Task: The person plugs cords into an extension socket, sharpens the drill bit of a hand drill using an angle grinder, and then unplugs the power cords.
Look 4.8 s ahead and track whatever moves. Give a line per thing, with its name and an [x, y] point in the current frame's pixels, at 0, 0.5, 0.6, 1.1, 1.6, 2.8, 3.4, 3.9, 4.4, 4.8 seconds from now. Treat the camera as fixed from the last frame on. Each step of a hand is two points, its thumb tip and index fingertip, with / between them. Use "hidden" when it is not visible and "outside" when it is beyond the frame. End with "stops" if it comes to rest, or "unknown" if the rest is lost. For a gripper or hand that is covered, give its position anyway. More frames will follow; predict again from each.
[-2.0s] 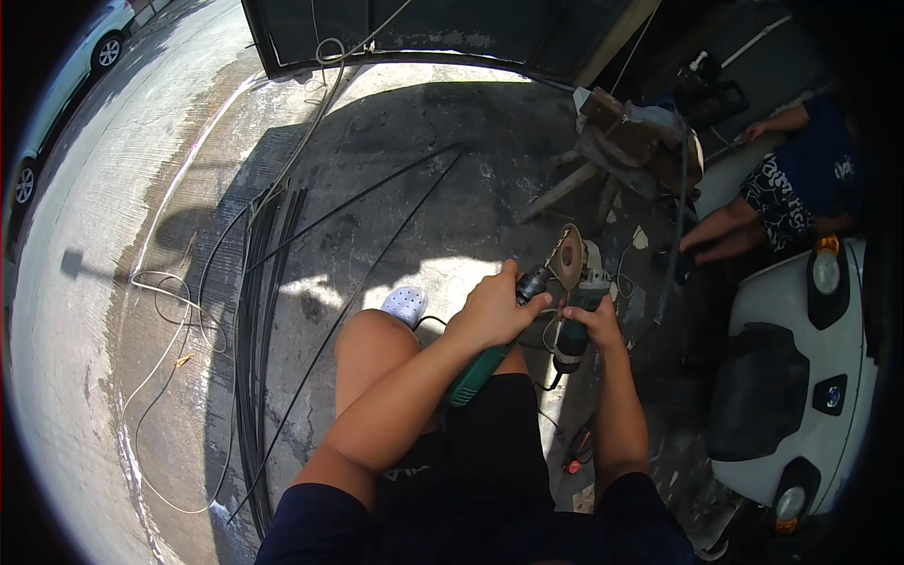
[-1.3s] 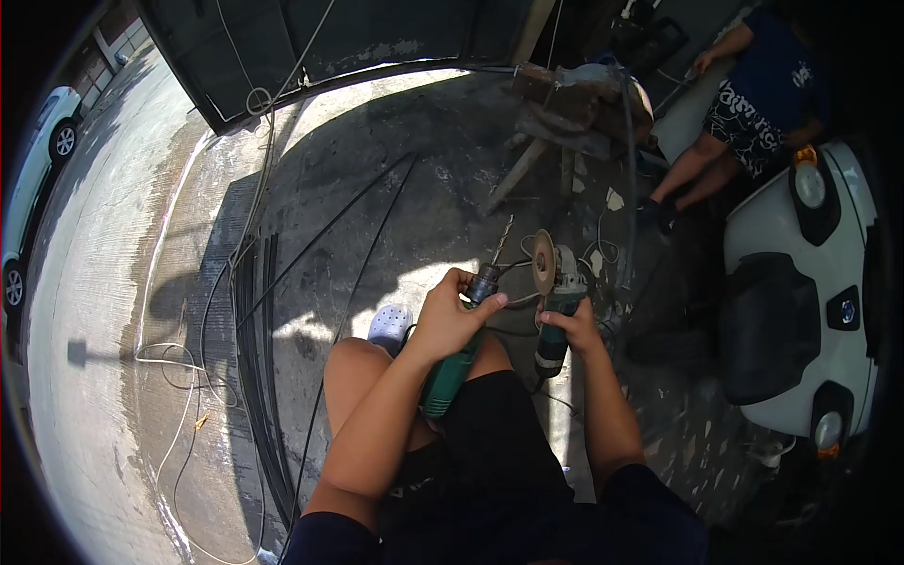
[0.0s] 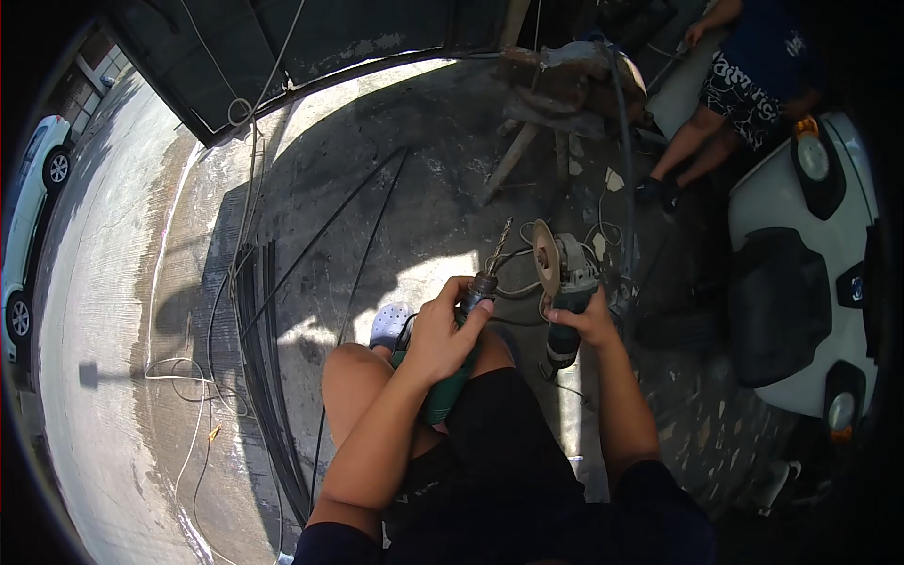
angle grinder: [569, 292] [561, 284] [558, 282] [550, 281] [548, 283] [542, 277] stops
right hand: [550, 314]/[553, 284] [544, 302]/[546, 277] [544, 302]/[545, 274] [541, 299]/[539, 269] [536, 298]/[536, 270] [528, 294]/[528, 267] stops

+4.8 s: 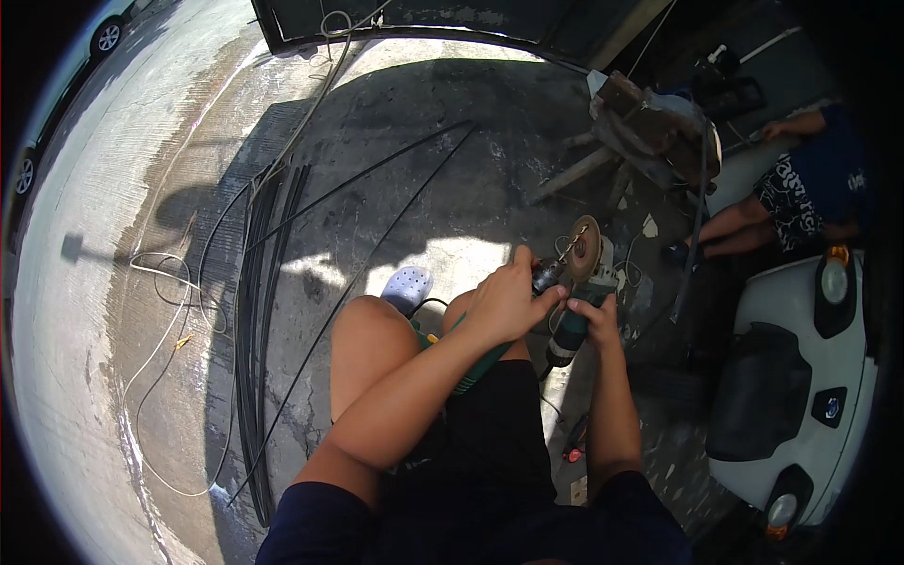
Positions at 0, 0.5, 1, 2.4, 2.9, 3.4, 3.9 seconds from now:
angle grinder: [586, 294] [586, 293] [597, 308] [603, 316] [595, 310] [592, 304] [591, 301]
left hand: [560, 291]/[528, 268] [560, 291]/[530, 268] [549, 310]/[537, 292] [553, 299]/[531, 280] [561, 293]/[528, 266] [551, 291]/[527, 266] [553, 292]/[528, 266]
right hand: [571, 304]/[575, 283] [572, 302]/[576, 283] [581, 312]/[586, 299] [583, 325]/[591, 308] [577, 319]/[583, 302] [577, 311]/[581, 294] [576, 310]/[580, 293]

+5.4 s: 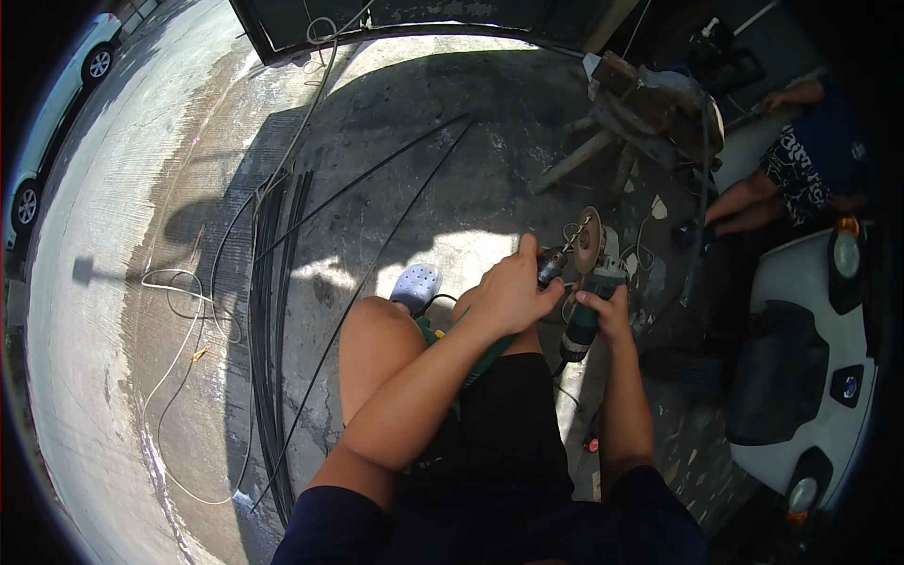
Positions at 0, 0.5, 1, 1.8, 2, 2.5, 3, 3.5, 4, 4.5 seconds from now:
green hand drill with drill bit: [501, 342] [501, 342] [502, 341] [503, 341] [502, 340] [503, 340] [503, 341] [496, 339] [519, 329] [519, 324]
angle grinder: [595, 285] [594, 284] [595, 285] [595, 292] [595, 289] [595, 287] [595, 286] [595, 289] [609, 308] [613, 317]
left hand: [558, 282]/[532, 256] [556, 281]/[531, 257] [557, 282]/[531, 257] [557, 282]/[532, 257] [556, 282]/[531, 256] [556, 282]/[531, 257] [556, 283]/[531, 257] [562, 279]/[523, 264] [566, 268]/[559, 275] [568, 271]/[552, 263]
right hand: [580, 295]/[583, 281] [580, 293]/[583, 279] [579, 294]/[583, 279] [580, 301]/[584, 287] [580, 298]/[584, 283] [580, 297]/[584, 283] [579, 295]/[583, 285] [580, 295]/[581, 288] [589, 317]/[596, 303] [596, 323]/[602, 309]

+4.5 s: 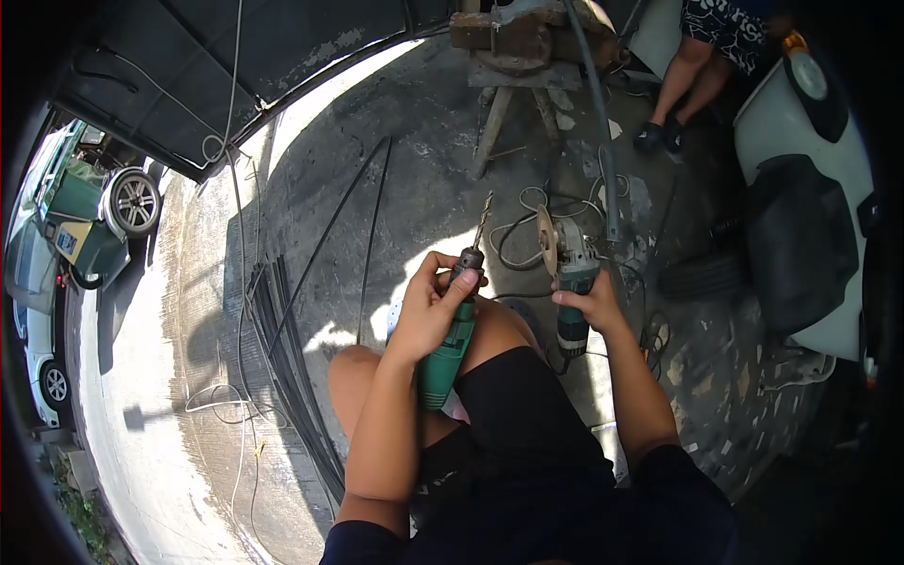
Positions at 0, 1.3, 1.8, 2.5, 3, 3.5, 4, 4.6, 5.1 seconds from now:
green hand drill with drill bit: [451, 343] [450, 359] [451, 360] [452, 361] [452, 360] [452, 360] [452, 360] [447, 360] [440, 372]
angle grinder: [573, 280] [543, 267] [542, 269] [537, 265] [535, 264] [533, 258] [534, 264] [538, 258] [572, 274]
left hand: [475, 272]/[465, 267] [482, 277]/[459, 278] [482, 277]/[458, 276] [484, 276]/[457, 278] [483, 275]/[457, 275] [484, 276]/[456, 277] [482, 275]/[456, 276] [473, 275]/[460, 276] [474, 326]/[470, 310]
right hand: [555, 296]/[561, 275] [528, 288]/[529, 265] [526, 290]/[527, 267] [522, 285]/[524, 263] [521, 283]/[523, 263] [519, 275]/[520, 258] [520, 282]/[522, 264] [522, 276]/[526, 260] [553, 292]/[563, 268]

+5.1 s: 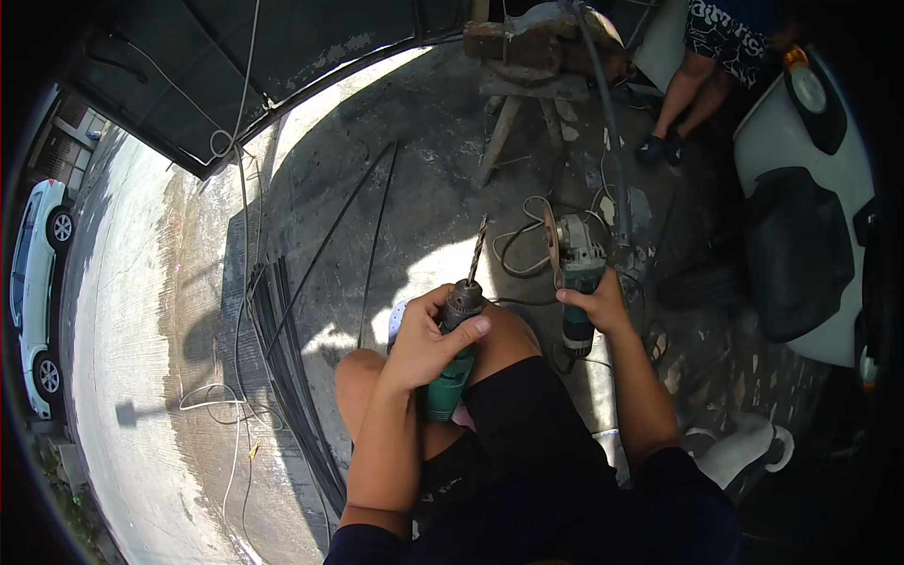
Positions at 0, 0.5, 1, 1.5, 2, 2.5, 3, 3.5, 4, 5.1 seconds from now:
green hand drill with drill bit: [452, 367] [462, 355] [449, 350] [449, 357] [452, 357] [457, 357] [453, 359] [449, 362] [434, 372] [435, 373]
angle grinder: [578, 277] [586, 288] [555, 270] [540, 266] [541, 265] [533, 265] [528, 261] [524, 263] [502, 262] [499, 262]
left hand: [487, 322]/[482, 307] [482, 309]/[489, 293] [486, 279]/[458, 275] stops
right hand: [560, 294]/[569, 271] [564, 305]/[577, 275] [535, 290]/[542, 270] [523, 286]/[528, 267] [525, 284]/[528, 264] [520, 282]/[522, 265] [515, 279]/[516, 263] [513, 279]/[512, 261] [494, 281]/[490, 263] [492, 283]/[487, 262]

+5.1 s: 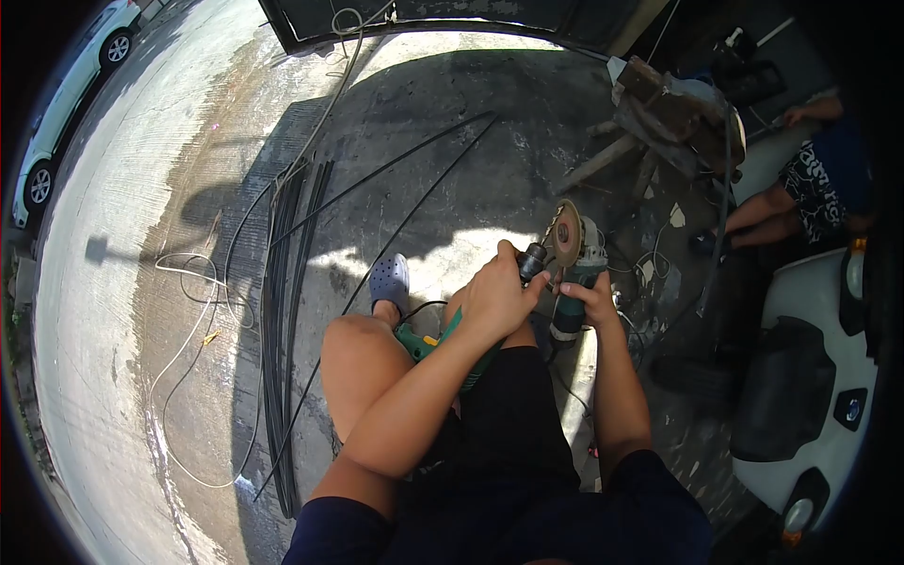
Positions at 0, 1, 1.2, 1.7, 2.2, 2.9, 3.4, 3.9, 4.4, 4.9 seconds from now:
angle grinder: [578, 273] [579, 270] [577, 267] [586, 269] [590, 277] [588, 276] [601, 278] [605, 271] [607, 262] [620, 264]
right hand: [565, 287]/[565, 266] [565, 284]/[566, 264] [565, 280]/[564, 263] [574, 281]/[575, 266] [576, 291]/[577, 270] [574, 291]/[576, 271] [584, 287]/[598, 263] [590, 284]/[606, 254] [594, 276]/[610, 246] [608, 284]/[632, 250]

